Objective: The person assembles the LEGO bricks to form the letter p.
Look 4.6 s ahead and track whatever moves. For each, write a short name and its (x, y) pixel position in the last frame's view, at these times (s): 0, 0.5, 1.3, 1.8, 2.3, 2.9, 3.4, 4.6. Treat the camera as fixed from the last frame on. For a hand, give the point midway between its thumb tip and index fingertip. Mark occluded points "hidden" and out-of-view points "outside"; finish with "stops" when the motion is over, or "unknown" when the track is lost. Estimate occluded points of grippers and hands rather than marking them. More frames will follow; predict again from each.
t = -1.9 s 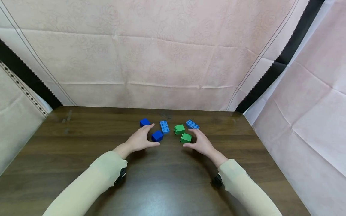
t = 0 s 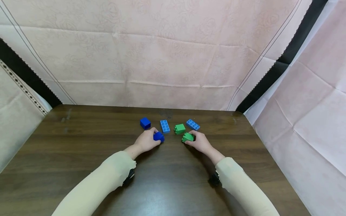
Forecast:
dark blue square brick: (159, 137) (162, 142) (162, 146) (163, 149) (165, 149) (166, 150) stops
green square brick: (188, 138) (189, 139) (191, 139) (192, 139) (187, 140) (182, 141) (179, 141) (171, 143)
left hand: (158, 137) (161, 141) (160, 147) (161, 150) (163, 150) stops
right hand: (185, 138) (187, 138) (190, 139) (190, 138) (185, 140) (180, 141) (177, 141) (169, 143)

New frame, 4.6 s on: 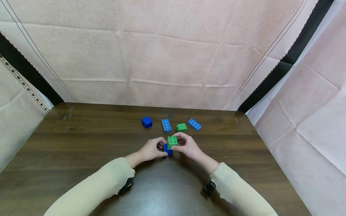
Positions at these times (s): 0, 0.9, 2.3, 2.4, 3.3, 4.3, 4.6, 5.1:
right hand: (170, 142) (168, 144) (167, 145) (166, 146) (166, 144) (170, 143) (172, 142) (183, 130)

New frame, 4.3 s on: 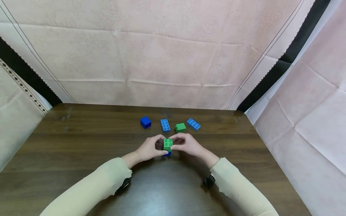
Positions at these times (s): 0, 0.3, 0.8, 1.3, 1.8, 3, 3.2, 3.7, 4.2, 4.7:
light blue long brick: (194, 124) (194, 124) (194, 124) (194, 124) (193, 124) (197, 122) (197, 122) (195, 122) (190, 124) (185, 125)
right hand: (169, 143) (170, 142) (182, 130) (193, 122) (195, 121) (196, 122) (195, 121) (193, 122) (187, 124) (182, 126)

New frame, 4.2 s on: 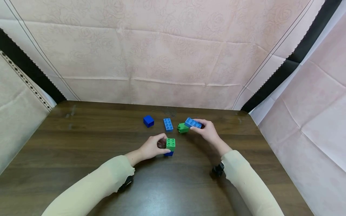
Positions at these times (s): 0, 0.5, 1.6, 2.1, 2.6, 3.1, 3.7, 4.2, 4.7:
light blue long brick: (194, 124) (188, 125) (178, 137) (176, 138) stops
right hand: (190, 124) (185, 126) (174, 136) (172, 139) (172, 141) (172, 142) (168, 140) stops

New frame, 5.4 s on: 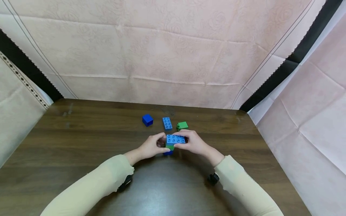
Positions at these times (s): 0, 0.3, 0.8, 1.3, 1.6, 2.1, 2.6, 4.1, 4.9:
right hand: (172, 141) (172, 141) (176, 142) (176, 142) (179, 137) (184, 125) (181, 125) (182, 125) (184, 123)

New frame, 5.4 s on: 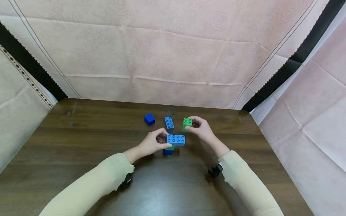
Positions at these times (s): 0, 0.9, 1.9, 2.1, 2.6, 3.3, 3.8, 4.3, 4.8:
dark blue square brick: (168, 152) (168, 152) (168, 152) (168, 152) (168, 152) (168, 152) (168, 152) (167, 152) (159, 154)
green square brick: (170, 148) (170, 148) (170, 148) (170, 148) (170, 148) (170, 148) (170, 148) (169, 148) (161, 150)
light blue long brick: (176, 140) (176, 140) (176, 140) (176, 140) (176, 140) (176, 140) (176, 140) (177, 142) (167, 142)
green square brick: (188, 124) (177, 128) (173, 133) (173, 133) (173, 134) (173, 134) (172, 134) (171, 135) (161, 136)
left hand: (169, 141) (169, 142) (168, 141) (169, 141) (169, 141) (169, 141) (169, 141) (167, 142) (158, 143)
right hand: (185, 123) (174, 128) (170, 133) (170, 133) (170, 135) (168, 134) (168, 134) (170, 131) (169, 117)

